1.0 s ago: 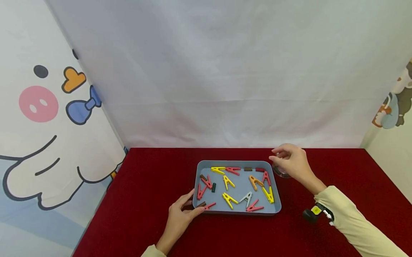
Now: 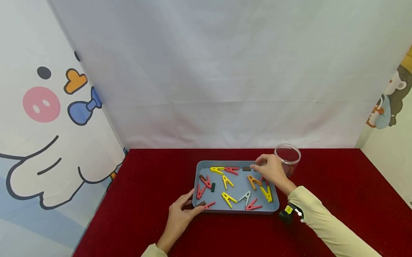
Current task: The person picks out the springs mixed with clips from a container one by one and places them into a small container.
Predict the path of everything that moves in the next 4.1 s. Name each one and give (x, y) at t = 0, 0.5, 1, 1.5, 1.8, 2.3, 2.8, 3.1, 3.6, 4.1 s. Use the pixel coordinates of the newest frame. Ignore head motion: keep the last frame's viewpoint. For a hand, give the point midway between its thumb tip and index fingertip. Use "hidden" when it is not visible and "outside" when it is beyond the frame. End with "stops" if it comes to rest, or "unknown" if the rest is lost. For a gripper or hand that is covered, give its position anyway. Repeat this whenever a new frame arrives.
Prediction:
right hand: (248, 163) (242, 166) (241, 169) (240, 169) (241, 170) (237, 173) (236, 174) (237, 172) (241, 171) (242, 171)

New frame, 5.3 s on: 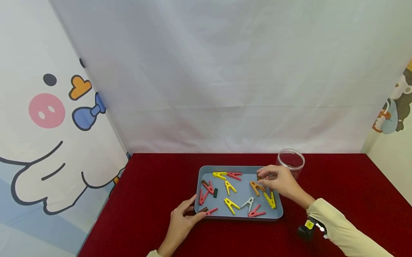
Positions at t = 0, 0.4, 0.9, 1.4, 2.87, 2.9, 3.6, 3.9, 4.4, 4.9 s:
brown spring: (259, 178) (261, 177) (264, 175) (268, 174) (282, 164) (282, 164) (286, 161) (288, 159) (290, 158) (291, 158)
right hand: (252, 176) (254, 176) (257, 174) (262, 173) (273, 163) (274, 163) (277, 161) (279, 159) (281, 158) (283, 157)

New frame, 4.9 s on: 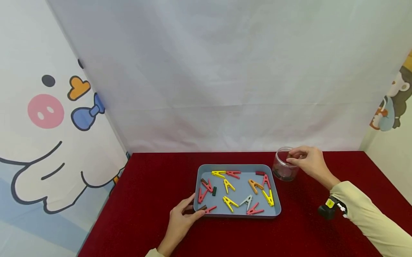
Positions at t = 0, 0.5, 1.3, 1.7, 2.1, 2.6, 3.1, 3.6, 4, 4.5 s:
right hand: (281, 155) (280, 154) (268, 157) (262, 159) (257, 164) (253, 167) (250, 169) (247, 170) (249, 172) (245, 174)

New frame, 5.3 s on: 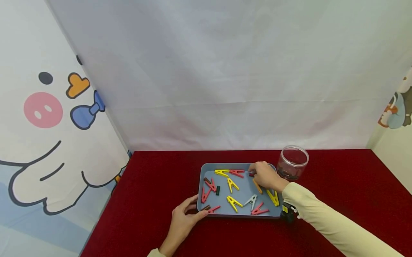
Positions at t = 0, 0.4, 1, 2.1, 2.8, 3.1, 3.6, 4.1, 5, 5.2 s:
red spring: (252, 173) (253, 174) (256, 173) (260, 172) (264, 173) (266, 173) (272, 171) (278, 166) (289, 159) (291, 157)
right hand: (247, 172) (247, 173) (250, 173) (254, 171) (259, 171) (260, 172) (265, 169) (271, 164) (283, 156) (284, 156)

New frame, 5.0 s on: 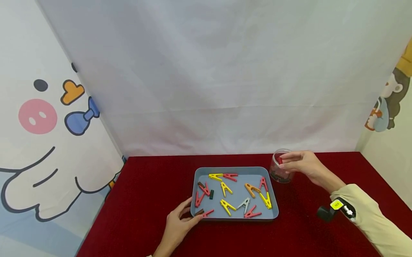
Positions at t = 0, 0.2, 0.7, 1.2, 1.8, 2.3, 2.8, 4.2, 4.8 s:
red spring: (280, 161) (282, 159) (286, 158) (287, 156) (287, 156) hidden hidden hidden hidden
right hand: (274, 159) (275, 158) (279, 156) (279, 155) (279, 156) (278, 155) (271, 156) (254, 167) (244, 173)

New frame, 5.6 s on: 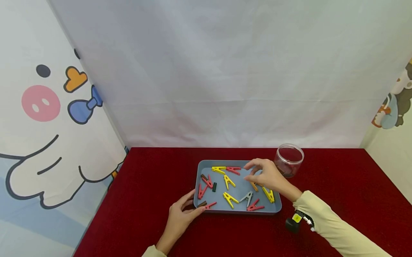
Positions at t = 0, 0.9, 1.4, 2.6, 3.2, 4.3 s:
right hand: (239, 172) (230, 176) (226, 177) (213, 180) (210, 184) (213, 182)

